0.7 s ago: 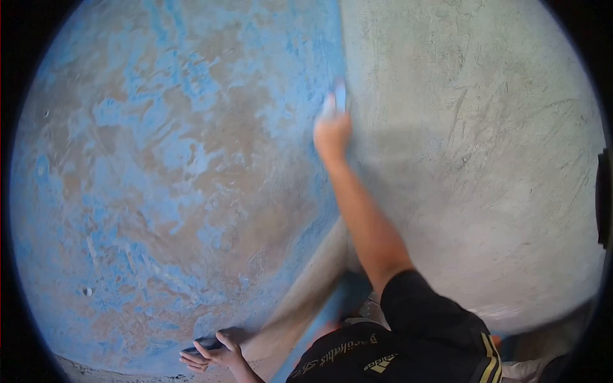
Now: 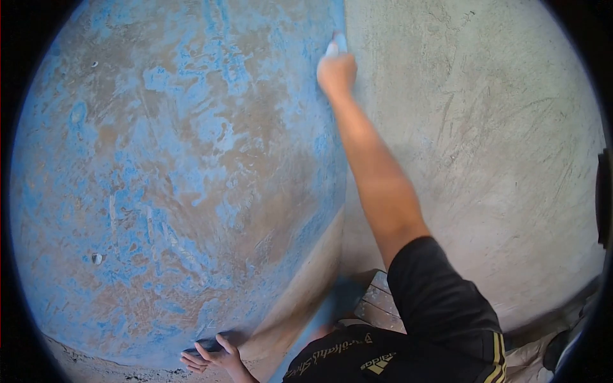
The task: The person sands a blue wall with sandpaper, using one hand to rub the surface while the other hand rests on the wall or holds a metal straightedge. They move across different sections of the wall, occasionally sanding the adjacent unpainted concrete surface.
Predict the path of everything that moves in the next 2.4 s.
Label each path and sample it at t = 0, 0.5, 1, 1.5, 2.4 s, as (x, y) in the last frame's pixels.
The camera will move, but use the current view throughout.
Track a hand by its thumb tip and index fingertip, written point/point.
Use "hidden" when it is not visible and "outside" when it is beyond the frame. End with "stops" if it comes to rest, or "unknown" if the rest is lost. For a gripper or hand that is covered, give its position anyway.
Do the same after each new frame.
folded blue-dusted sandpaper: (338, 45) (344, 124) (342, 198) (342, 89) (340, 192)
right hand: (334, 49)/(335, 46) (336, 123)/(345, 115) (339, 191)/(344, 186) (333, 92)/(336, 84) (331, 194)/(336, 183)

